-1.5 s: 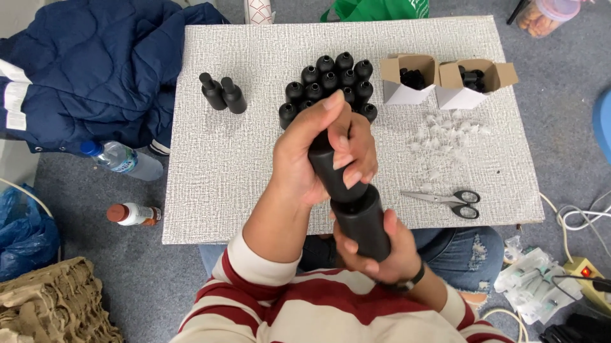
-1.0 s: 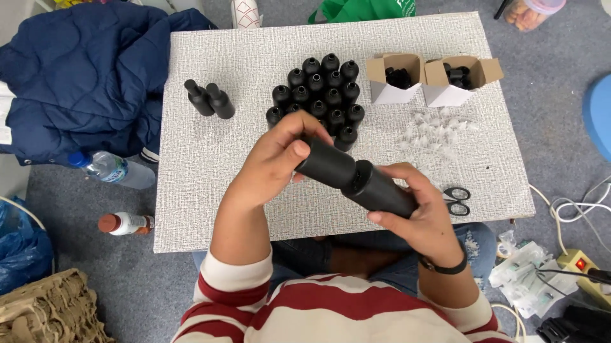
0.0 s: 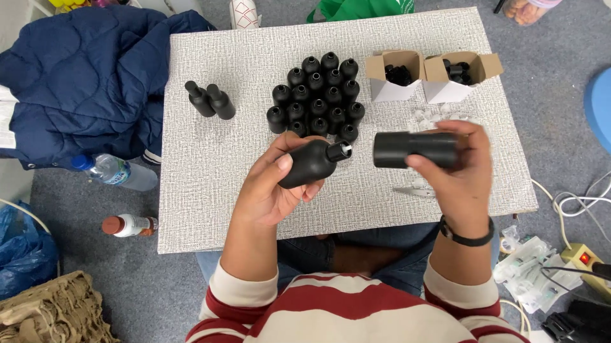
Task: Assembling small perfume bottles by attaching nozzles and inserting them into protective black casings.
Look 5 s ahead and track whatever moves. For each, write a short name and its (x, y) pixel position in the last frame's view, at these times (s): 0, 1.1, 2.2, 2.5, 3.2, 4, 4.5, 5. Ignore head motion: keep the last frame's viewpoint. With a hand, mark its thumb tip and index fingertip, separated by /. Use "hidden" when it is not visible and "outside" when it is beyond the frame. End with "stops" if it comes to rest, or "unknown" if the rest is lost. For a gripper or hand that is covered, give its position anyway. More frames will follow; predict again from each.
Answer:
black perfume bottle with nozzle: (311, 162) (344, 177) (357, 200) (352, 203) (311, 168) (312, 181) (310, 176) (312, 191)
black cylindrical pressing tool: (416, 151) (391, 156) (391, 156) (391, 156) (391, 155) (383, 168) (373, 180) (374, 181)
left hand: (289, 162)/(310, 146) (339, 195)/(327, 163) (355, 162)/(361, 161) (346, 171)/(360, 177) (313, 166)/(312, 157) (324, 195)/(321, 166) (320, 181)/(306, 161) (312, 205)/(312, 189)
right hand: (411, 157)/(446, 124) (377, 166)/(360, 150) (364, 197)/(351, 180) (368, 184)/(335, 180) (381, 160)/(399, 134) (388, 177)/(395, 143) (361, 199)/(367, 157) (370, 200)/(371, 162)

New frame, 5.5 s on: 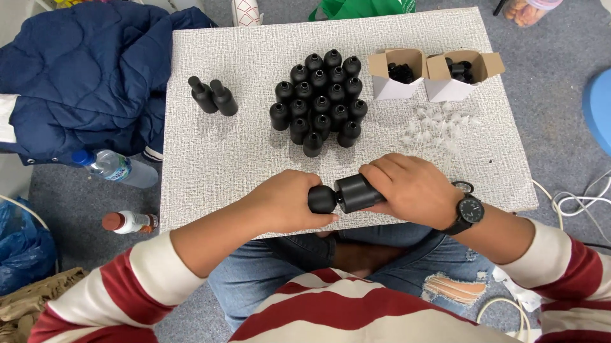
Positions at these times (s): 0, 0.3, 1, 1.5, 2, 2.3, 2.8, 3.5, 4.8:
black perfume bottle with nozzle: (313, 200) (314, 203) (320, 203) (322, 203) (320, 197) (322, 198) (323, 188) (323, 185) (318, 183)
black cylindrical pressing tool: (368, 190) (372, 194) (376, 194) (375, 199) (371, 195) (373, 197) (382, 192) (385, 179) (379, 182)
left hand: (332, 219)/(316, 199) (338, 225)/(320, 202) (334, 221)/(325, 195) (330, 222)/(327, 202) (326, 213)/(326, 195) (326, 211)/(326, 197) (327, 207)/(328, 177) (342, 207)/(334, 181) (333, 201)/(331, 168)
right hand: (360, 205)/(364, 171) (357, 216)/(368, 175) (360, 213)/(372, 173) (361, 222)/(371, 181) (358, 218)/(368, 188) (358, 210)/(371, 203) (362, 185)/(361, 195) (380, 211)/(373, 155) (368, 192)/(366, 171)

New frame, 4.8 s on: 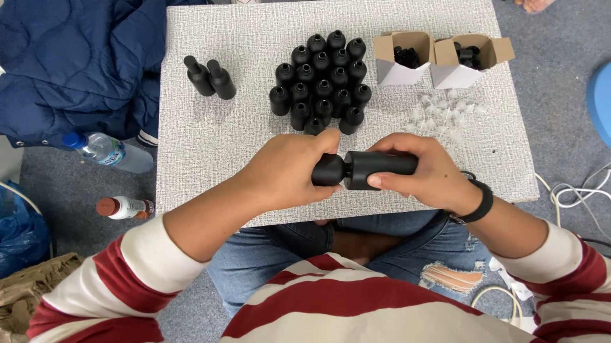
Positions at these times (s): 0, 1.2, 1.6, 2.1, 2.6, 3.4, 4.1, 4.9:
black perfume bottle with nozzle: (320, 170) (322, 178) (332, 188) (336, 191) (336, 181) (332, 187) (331, 178) (335, 160)
black cylindrical pressing tool: (382, 170) (385, 168) (393, 180) (396, 185) (401, 175) (390, 182) (427, 163) (422, 151)
left hand: (335, 189)/(333, 154) (334, 198)/(330, 175) (349, 204)/(331, 188) (354, 213)/(330, 187) (355, 203)/(333, 172) (344, 204)/(345, 172) (333, 175)/(340, 184) (349, 188)/(348, 152)
right hand: (371, 180)/(369, 158) (395, 186)/(376, 144) (370, 210)/(379, 158) (373, 217)/(382, 164) (373, 205)/(389, 153) (368, 192)/(377, 175) (410, 190)/(419, 138) (432, 161)/(424, 142)

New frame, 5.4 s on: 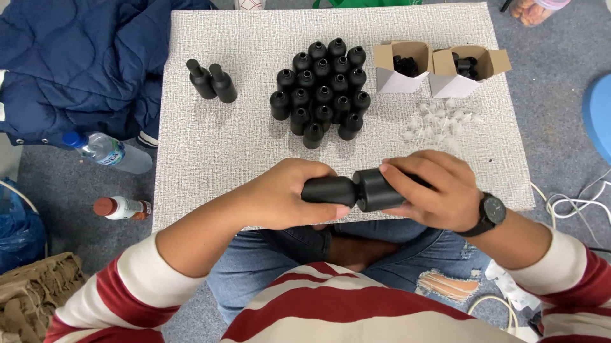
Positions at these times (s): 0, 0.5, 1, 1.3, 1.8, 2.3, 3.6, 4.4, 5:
black perfume bottle with nozzle: (328, 191) (324, 204) (295, 193) (307, 180) (333, 182) (359, 196) (374, 176) (360, 183) (355, 185)
black cylindrical pressing tool: (391, 187) (384, 203) (399, 189) (390, 152) (395, 146) stops
left hand: (341, 212)/(340, 197) (334, 226)/(334, 192) (301, 212)/(305, 182) (318, 197)/(319, 167) (310, 172)/(358, 194) (345, 197)/(378, 182) (374, 190)/(369, 140) (359, 187)/(359, 149) (360, 194)/(350, 155)
right hand: (374, 197)/(384, 172) (365, 220)/(373, 181) (394, 206)/(399, 177) (386, 161)/(395, 136) (375, 176)/(362, 144) (387, 177)/(362, 161) (399, 174)/(381, 155) (387, 182)/(377, 161) (371, 194)/(374, 163)

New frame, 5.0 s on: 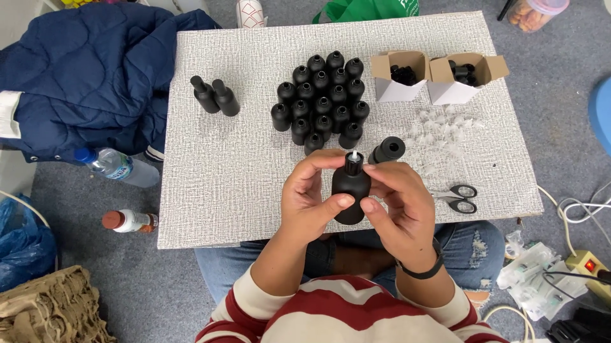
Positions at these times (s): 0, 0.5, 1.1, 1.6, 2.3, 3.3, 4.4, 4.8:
black perfume bottle with nozzle: (350, 191) (347, 194) (346, 192) (358, 197) (366, 203) (346, 183) (328, 178) (326, 178)
black cylindrical pressing tool: (388, 152) (388, 152) (388, 152) (388, 152) (388, 152) (388, 152) (384, 152) (420, 164)
left hand: (355, 199)/(345, 161) (360, 204)/(344, 168) (361, 200)/(343, 169) (346, 187)/(354, 163) (348, 181)/(359, 165) (370, 201)/(344, 164) (353, 192)/(331, 152) (346, 195)/(322, 163)
right hand: (366, 199)/(369, 168) (371, 198)/(368, 175) (363, 205)/(367, 177) (379, 199)/(372, 168) (392, 199)/(345, 169) (375, 183)/(370, 176) (368, 146)/(383, 123) (455, 148)/(444, 145)

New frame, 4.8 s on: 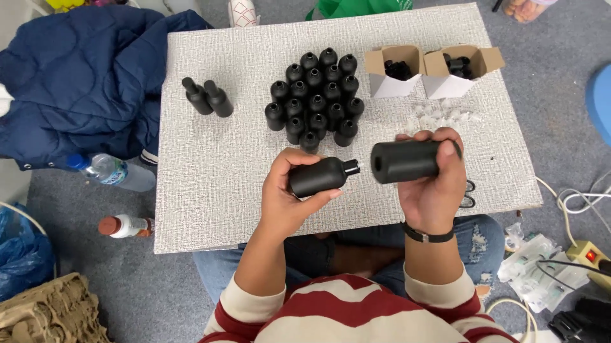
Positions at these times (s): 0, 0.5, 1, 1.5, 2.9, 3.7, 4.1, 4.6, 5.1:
black perfume bottle with nozzle: (319, 177) (327, 189) (333, 195) (306, 168) (325, 190) (333, 189) (352, 184) (337, 194) (346, 196)
black cylindrical pressing tool: (414, 160) (398, 178) (407, 183) (419, 149) (384, 152) stops
left hand: (339, 194)/(315, 163) (350, 200)/(333, 172) (355, 207)/(335, 181) (321, 168)/(302, 155) (345, 211)/(326, 175) (345, 206)/(328, 174) (331, 193)/(336, 165) (332, 167)/(344, 166) (331, 169)/(347, 164)
right hand: (449, 143)/(438, 140) (418, 158)/(421, 159) (424, 160)/(433, 163) (439, 132)/(451, 132) (358, 196)/(356, 176) (364, 186)/(360, 170) (370, 182)/(364, 142) (339, 213)/(348, 175) (366, 184)/(327, 191)

